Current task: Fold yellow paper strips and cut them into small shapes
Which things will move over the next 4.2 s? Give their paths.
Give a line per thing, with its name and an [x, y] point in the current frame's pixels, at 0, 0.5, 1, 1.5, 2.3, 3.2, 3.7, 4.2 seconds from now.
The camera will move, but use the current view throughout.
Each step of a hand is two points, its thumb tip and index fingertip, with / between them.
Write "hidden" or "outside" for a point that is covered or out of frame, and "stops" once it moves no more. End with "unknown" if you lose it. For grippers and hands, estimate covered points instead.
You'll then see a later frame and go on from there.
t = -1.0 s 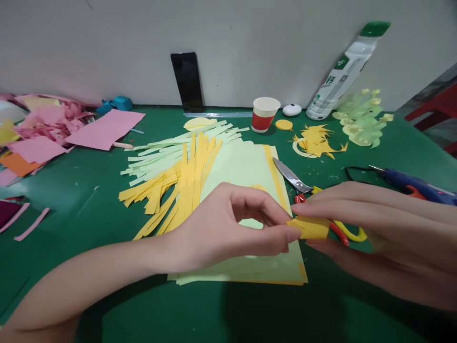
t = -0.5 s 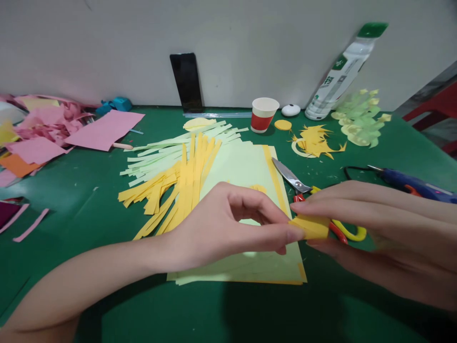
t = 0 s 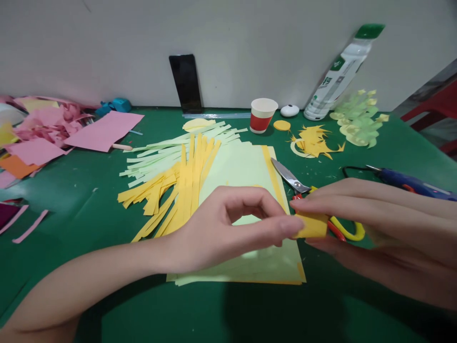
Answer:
folded yellow paper pentagon: [311, 226] [311, 219] [308, 217] [304, 220] [302, 217] [304, 216] [291, 199] [291, 212]
left hand: [306, 226]/[289, 245] [303, 224]/[311, 238] [297, 220]/[297, 237] [304, 223]/[279, 237] [291, 214]/[282, 240] [293, 209]/[294, 231] [286, 198]/[308, 212] [297, 221]/[309, 207]
right hand: [320, 229]/[300, 221] [326, 230]/[299, 216] [302, 219]/[289, 211] [305, 227]/[294, 214] [300, 221]/[280, 206] [297, 219]/[282, 205] unknown

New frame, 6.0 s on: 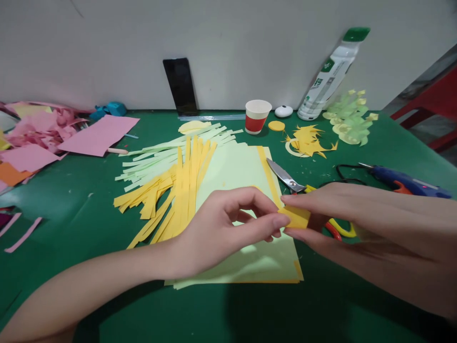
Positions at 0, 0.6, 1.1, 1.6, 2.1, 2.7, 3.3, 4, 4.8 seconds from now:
folded yellow paper pentagon: [295, 217] [294, 223] [294, 221] [288, 219] [270, 207] [265, 206] [264, 193] [261, 191] [264, 189]
long yellow paper strip: hidden hidden hidden hidden hidden hidden [191, 193] [185, 187] [265, 262]
left hand: [289, 220]/[279, 233] [288, 225]/[280, 238] [279, 208]/[279, 230] [273, 205]/[262, 231] [271, 208]/[257, 219] [269, 217]/[249, 219] [183, 151]/[177, 161] [187, 150]/[183, 155] [260, 177]/[265, 183]

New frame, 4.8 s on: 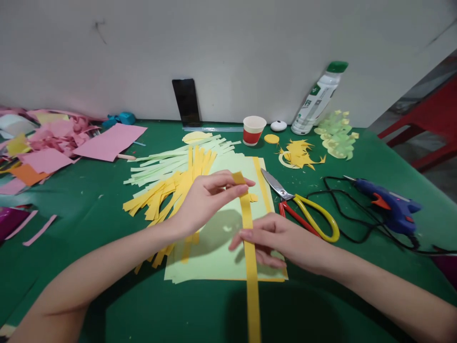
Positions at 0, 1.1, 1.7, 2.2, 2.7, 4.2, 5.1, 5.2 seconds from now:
long yellow paper strip: [251, 257] [245, 219] [248, 210] [237, 212] [237, 220] [233, 219] stops
left hand: [248, 187]/[252, 192] [254, 201]/[260, 207] [254, 217]/[242, 217] [258, 207]/[243, 233] [259, 216]/[241, 240] [247, 213]/[240, 240] [237, 219]/[233, 230] [243, 211]/[235, 225]
right hand: [235, 232]/[232, 255] [263, 203]/[266, 190] [248, 221]/[246, 230] [255, 222]/[254, 239] [239, 231]/[250, 223] [237, 219]/[241, 206] [243, 213]/[240, 213] [247, 209]/[242, 209]

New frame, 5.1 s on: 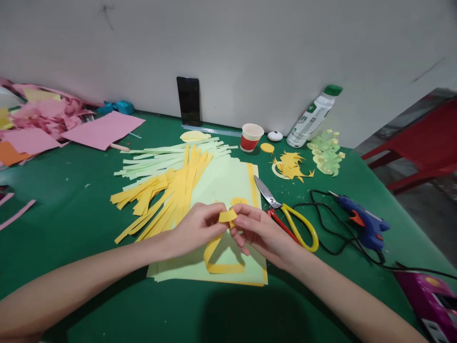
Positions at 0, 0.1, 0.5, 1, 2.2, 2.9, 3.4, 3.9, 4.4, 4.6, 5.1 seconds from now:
long yellow paper strip: [224, 224] [223, 222] [229, 229] [230, 229] [232, 212] [243, 228] [247, 232] [244, 232] [234, 219] [238, 218] [232, 215]
left hand: [226, 223]/[221, 233] [233, 216]/[223, 229] [242, 232]/[225, 238] [244, 239]/[224, 240] [235, 214]/[233, 224] [233, 204]/[238, 212] [244, 225]/[241, 219] [239, 228]/[236, 226] [239, 220]/[240, 219] [235, 221]/[245, 211] [238, 223]/[239, 216]
right hand: [232, 218]/[230, 218] [237, 215]/[232, 214] [237, 227]/[232, 227] [242, 237]/[237, 233] [238, 221]/[238, 217] [241, 218]/[246, 224] [237, 223]/[243, 226] [236, 221]/[240, 232] [240, 217]/[241, 223] [242, 216]/[245, 221] [239, 219]/[239, 226]

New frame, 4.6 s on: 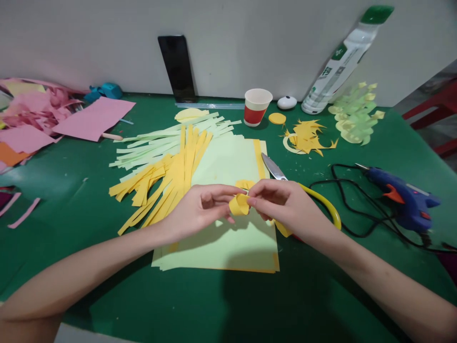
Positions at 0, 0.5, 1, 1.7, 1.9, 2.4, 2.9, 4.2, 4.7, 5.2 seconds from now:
long yellow paper strip: [241, 205] [233, 202] [237, 200] [269, 215] [321, 277] hidden hidden [258, 182] [260, 182] [259, 186]
left hand: [237, 209]/[249, 196] [241, 210]/[242, 203] [241, 201]/[238, 195] [242, 205]/[238, 202] [286, 300]/[291, 296] unknown
right hand: [245, 203]/[249, 208] [242, 206]/[243, 214] [247, 206]/[252, 214] [264, 187]/[270, 208] [246, 197]/[243, 211] [172, 255]/[169, 256] [199, 257]/[190, 266] [269, 155]/[279, 190] [268, 155]/[272, 188] [264, 157]/[265, 190]

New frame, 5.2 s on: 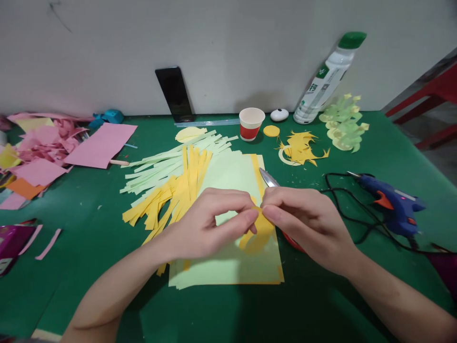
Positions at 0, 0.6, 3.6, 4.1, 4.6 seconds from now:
long yellow paper strip: [258, 231] [256, 229] [275, 228] [274, 228] [257, 236]
right hand: [261, 207]/[264, 234] [257, 211]/[268, 235] [275, 206]/[296, 236] [272, 207]/[294, 236] [256, 232]/[270, 247]

